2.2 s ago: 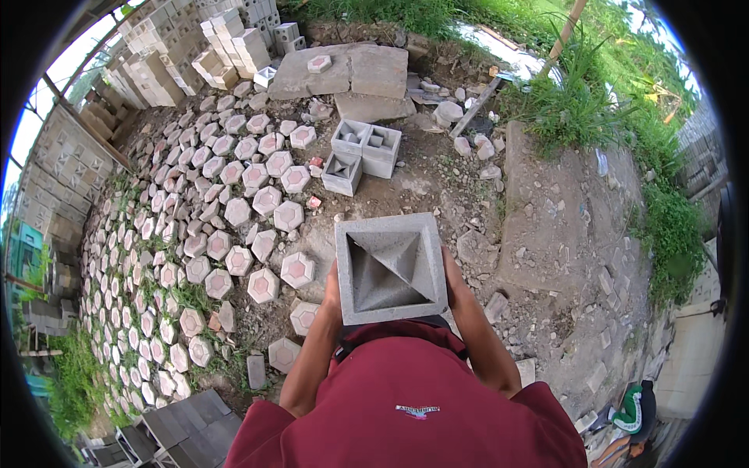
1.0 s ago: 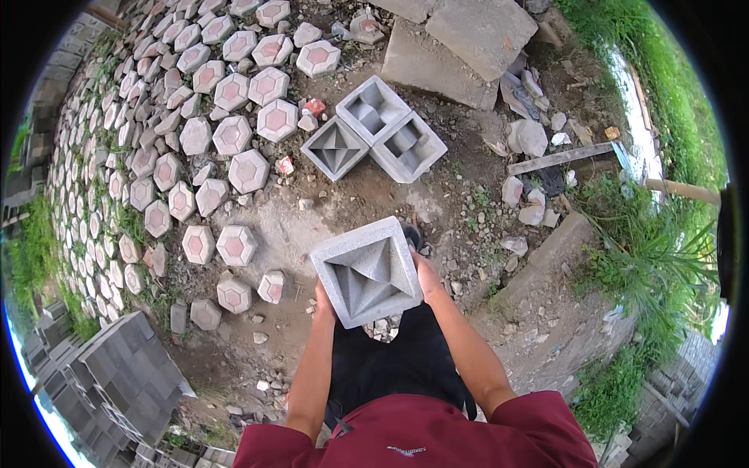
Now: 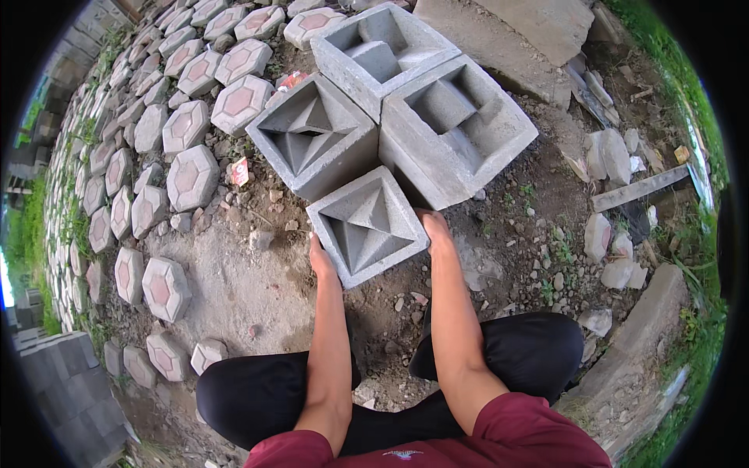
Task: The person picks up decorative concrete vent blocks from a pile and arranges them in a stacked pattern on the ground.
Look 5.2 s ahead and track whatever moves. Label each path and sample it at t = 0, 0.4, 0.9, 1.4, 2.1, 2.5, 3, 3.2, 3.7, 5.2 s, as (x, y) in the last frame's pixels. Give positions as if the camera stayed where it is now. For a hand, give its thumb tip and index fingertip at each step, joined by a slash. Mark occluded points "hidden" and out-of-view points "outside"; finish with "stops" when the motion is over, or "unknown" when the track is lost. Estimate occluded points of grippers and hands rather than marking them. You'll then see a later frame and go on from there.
square concrete vent block with pyramid pattern: (366, 227) (367, 220) (369, 214) (379, 209) (376, 209) (361, 206) (375, 209) stops
left hand: (313, 231)/(327, 227) (309, 225)/(322, 218) (315, 220)/(328, 211) (324, 220)/(330, 210) (322, 218)/(327, 211) (307, 217)/(315, 211) (354, 229)/(344, 235) (359, 237)/(353, 241) (354, 236)/(353, 242) (338, 213)/(350, 220)
right hand: (416, 213)/(409, 212) (438, 222)/(430, 220) (440, 229)/(432, 221) (444, 215)/(440, 202) (468, 210)/(459, 208) (488, 210)/(491, 203) (440, 249)/(446, 235) (400, 272)/(405, 260) (373, 270)/(384, 261) (408, 232)/(415, 227)

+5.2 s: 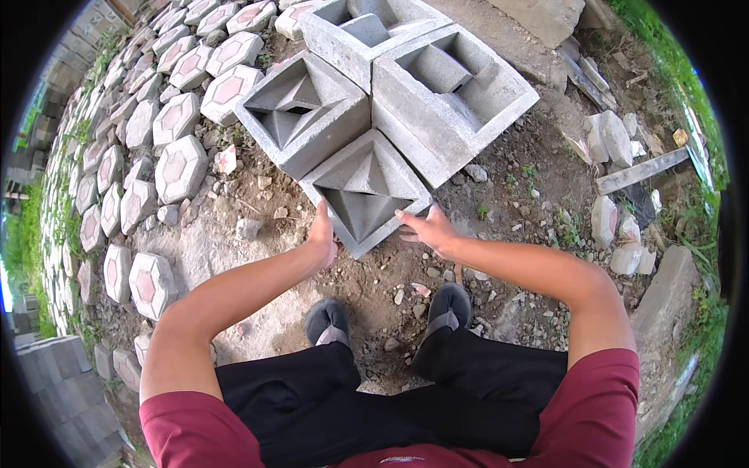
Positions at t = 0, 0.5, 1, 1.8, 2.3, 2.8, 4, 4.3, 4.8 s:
small stone chip: hidden hidden hidden hidden hidden hidden hidden (342, 239) (297, 211)
left hand: (324, 196)/(338, 206) (321, 204)/(332, 210) (310, 205)/(330, 212) (327, 240)/(327, 234) (321, 213)/(327, 220) (313, 211)/(332, 217) (335, 243)/(335, 247) (331, 241)/(343, 246) (299, 210)/(302, 219)
right hand: (400, 214)/(408, 210) (405, 208)/(407, 205) (413, 197)/(414, 202) (356, 260)/(352, 219) (352, 253)/(346, 217) (372, 263)/(363, 244) (387, 300)/(382, 292) (352, 246)/(345, 232) (329, 229)/(340, 199)

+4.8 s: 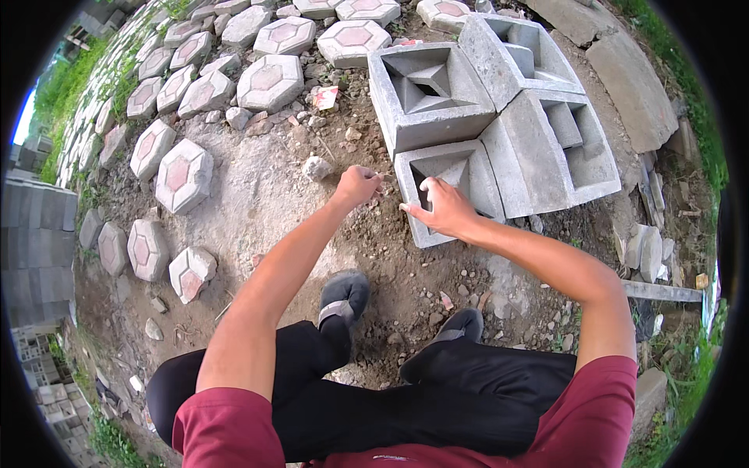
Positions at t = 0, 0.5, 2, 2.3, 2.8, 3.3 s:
left hand: (382, 176)/(378, 185) (392, 179)/(391, 186) (409, 177)/(400, 174) (406, 175)/(398, 171) (426, 195)/(401, 173) (424, 193)/(402, 171)
right hand: (411, 207)/(430, 186) (418, 206)/(432, 196) (474, 220)/(467, 224) stops

